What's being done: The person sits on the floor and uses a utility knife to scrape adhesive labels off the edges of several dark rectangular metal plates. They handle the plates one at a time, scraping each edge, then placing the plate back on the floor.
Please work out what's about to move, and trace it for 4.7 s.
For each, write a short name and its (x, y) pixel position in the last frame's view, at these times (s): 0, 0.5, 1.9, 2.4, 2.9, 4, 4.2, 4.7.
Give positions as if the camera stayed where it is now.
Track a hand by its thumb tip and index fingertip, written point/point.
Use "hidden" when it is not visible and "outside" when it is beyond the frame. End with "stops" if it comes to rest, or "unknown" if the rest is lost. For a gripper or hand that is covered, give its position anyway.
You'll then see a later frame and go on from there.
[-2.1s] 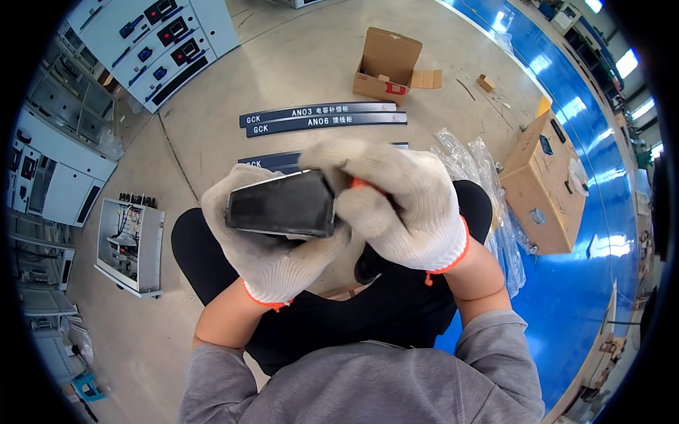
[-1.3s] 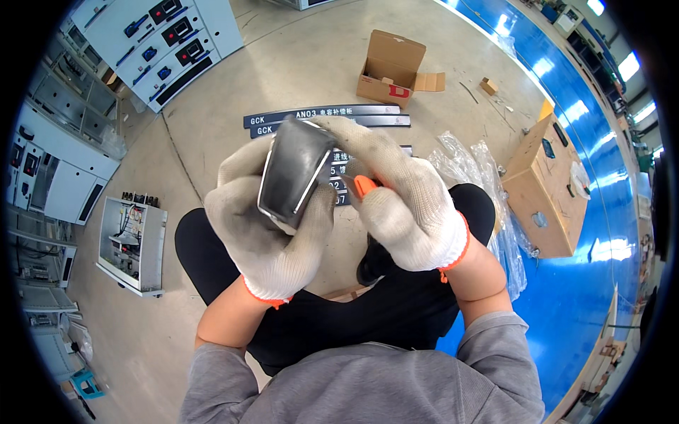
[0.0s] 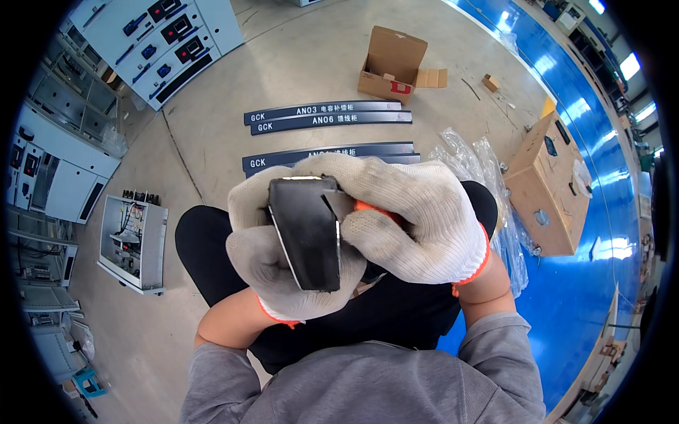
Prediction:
orange utility knife: (367, 208) (363, 205) (344, 219) (342, 226) (338, 190) (359, 222) (357, 226) (369, 227)
dark metal plate marked AN04: (308, 231) (312, 236) (221, 249) (246, 254) (268, 267) (254, 224) (261, 229) (275, 236)
left hand: (353, 242)/(314, 215) (357, 243)/(340, 207) (231, 240)/(201, 193) (295, 240)/(255, 180) (328, 255)/(291, 193) (245, 224)/(211, 169) (264, 233)/(234, 169) (323, 240)/(276, 182)
right hand: (354, 220)/(314, 172) (366, 216)/(300, 166) (331, 242)/(300, 166) (333, 239)/(308, 187) (352, 235)/(324, 197) (349, 255)/(310, 156) (355, 247)/(303, 167) (363, 256)/(308, 171)

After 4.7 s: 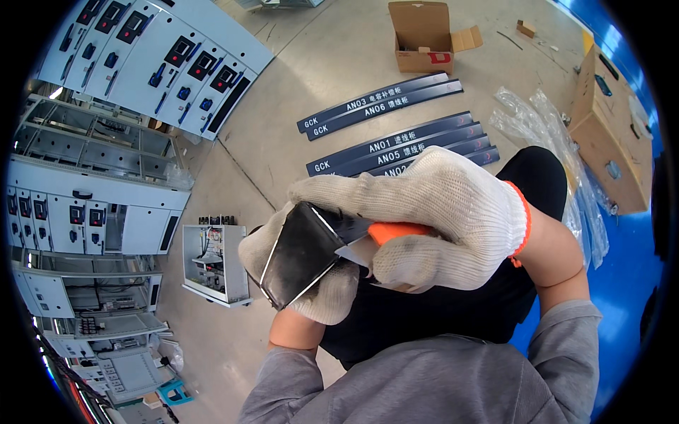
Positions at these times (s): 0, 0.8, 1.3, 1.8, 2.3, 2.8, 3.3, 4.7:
orange utility knife: (388, 233) (383, 240) (381, 216) (426, 216) (501, 240) (501, 260) (429, 166) (445, 110)
dark metal plate marked AN04: (304, 252) (307, 256) (319, 257) (321, 263) (298, 217) (301, 225) (291, 188) (348, 188)
left hand: (355, 249)/(299, 200) (366, 257)/(303, 204) (360, 244)/(354, 209) (365, 252)/(338, 211) (279, 248)/(254, 182) (298, 258)/(270, 188) (291, 210)/(286, 149) (373, 214)/(333, 155)
right hand: (387, 265)/(314, 188) (391, 267)/(306, 188) (389, 249)/(322, 202) (396, 270)/(334, 210) (439, 278)/(413, 262) (438, 290)/(408, 288) (386, 179)/(355, 157) (365, 132)/(370, 120)

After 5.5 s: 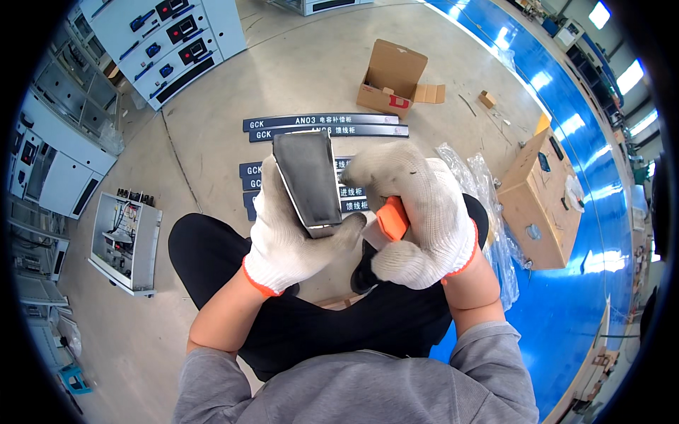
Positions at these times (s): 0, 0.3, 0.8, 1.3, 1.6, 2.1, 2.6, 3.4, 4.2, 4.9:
orange utility knife: (390, 219) (386, 226) (394, 237) (413, 253) (402, 236) (418, 232) (414, 174) (458, 129) (471, 146) (361, 153)
dark metal plate marked AN04: (309, 180) (316, 190) (325, 196) (345, 212) (322, 202) (288, 174) (289, 170) (268, 166) (279, 147) (191, 163)
left hand: (355, 226)/(310, 161) (360, 239)/(312, 166) (363, 248)/(318, 170) (374, 253)/(333, 187) (367, 243)/(319, 181) (311, 220)/(307, 155) (306, 201)/(312, 158) (112, 187)/(119, 178) (140, 181)/(150, 170) (143, 170)/(151, 163)
right hand: (369, 261)/(351, 178) (349, 266)/(357, 201) (357, 273)/(382, 229) (377, 274)/(400, 250) (369, 261)/(379, 229) (407, 223)/(379, 196) (425, 138)/(368, 161) (463, 107)/(435, 127) (442, 148)/(441, 115) (331, 171)/(330, 151)

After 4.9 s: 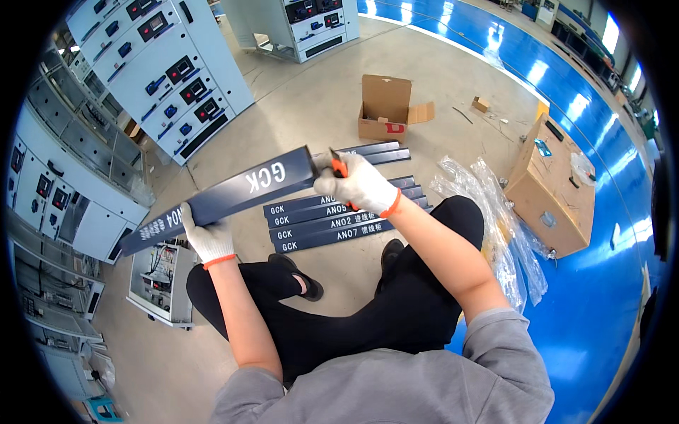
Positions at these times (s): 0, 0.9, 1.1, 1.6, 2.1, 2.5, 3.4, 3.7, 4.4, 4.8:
orange utility knife: (339, 170) (343, 175) (384, 136) (443, 131) (420, 193) (419, 179) (431, 180) (435, 179) (427, 173) (425, 175)
dark metal plate marked AN04: (221, 199) (220, 208) (183, 185) (317, 128) (347, 194) (338, 180) (342, 186) stops
dark metal plate marked AN06: (384, 157) (384, 157) (384, 157) (384, 157) (384, 157) (384, 157) (384, 157) (384, 157) (341, 138) (331, 151)
left hand: (185, 202)/(190, 197) (187, 216)/(192, 208) (165, 181)/(161, 172) (281, 154)/(282, 142) (304, 210)/(308, 204) (307, 194)/(310, 174) (283, 183)/(271, 181) (274, 185)/(269, 190) (268, 174)/(268, 176) (226, 153)/(228, 146)
right hand: (318, 185)/(318, 173) (312, 189)/(321, 182) (359, 137)/(365, 147) (428, 118)/(440, 121) (421, 173)/(422, 178) (417, 161)/(418, 168) (421, 170)/(425, 177) (427, 175)/(431, 177) (420, 160)/(421, 162) (423, 163)/(425, 162)

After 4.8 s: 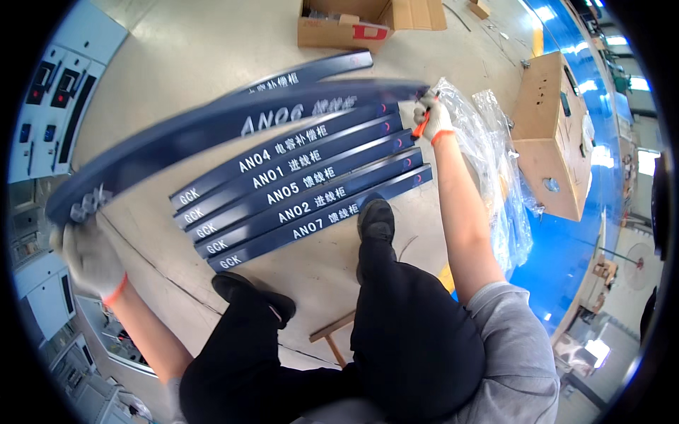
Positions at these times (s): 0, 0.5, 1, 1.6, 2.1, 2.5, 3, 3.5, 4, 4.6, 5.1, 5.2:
orange utility knife: (424, 120) (373, 223) hidden hidden hidden hidden hidden hidden hidden hidden hidden hidden
dark metal plate marked AN06: (255, 117) (221, 420) hidden outside outside outside outside outside outside outside outside hidden
right hand: (421, 99)/(425, 97) (356, 186)/(346, 192) unknown

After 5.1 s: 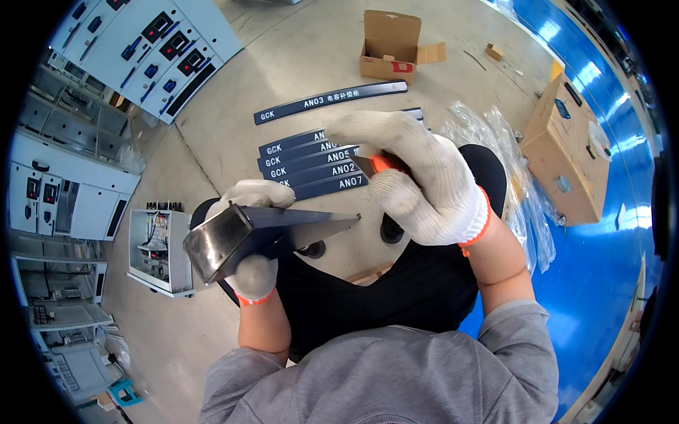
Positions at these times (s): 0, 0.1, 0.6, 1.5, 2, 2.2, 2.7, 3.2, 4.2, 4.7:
orange utility knife: (382, 164) (378, 178) (328, 260) (338, 275) (339, 290) (343, 297) (334, 259) (330, 263) (318, 255) (322, 235)
dark metal plate marked AN06: (260, 233) (255, 234) (246, 229) (271, 253) (274, 261) (277, 266) (275, 251) (257, 232) (267, 244) (267, 250)
left hand: (249, 268)/(264, 190) (223, 283)/(263, 202) (269, 251)/(233, 172) (297, 231)/(272, 188) (311, 231)/(280, 197) (315, 233)/(280, 198) (327, 235)/(292, 190) (340, 265)/(224, 187) (345, 263)/(269, 204) (334, 266)/(239, 201)
right hand: (367, 185)/(340, 127) (365, 197)/(331, 141) (318, 290)/(264, 208) (328, 302)/(304, 267) (339, 313)/(312, 276) (337, 316)/(313, 281) (341, 278)/(305, 257) (317, 283)/(273, 202) (316, 268)/(273, 206) (341, 237)/(279, 214)

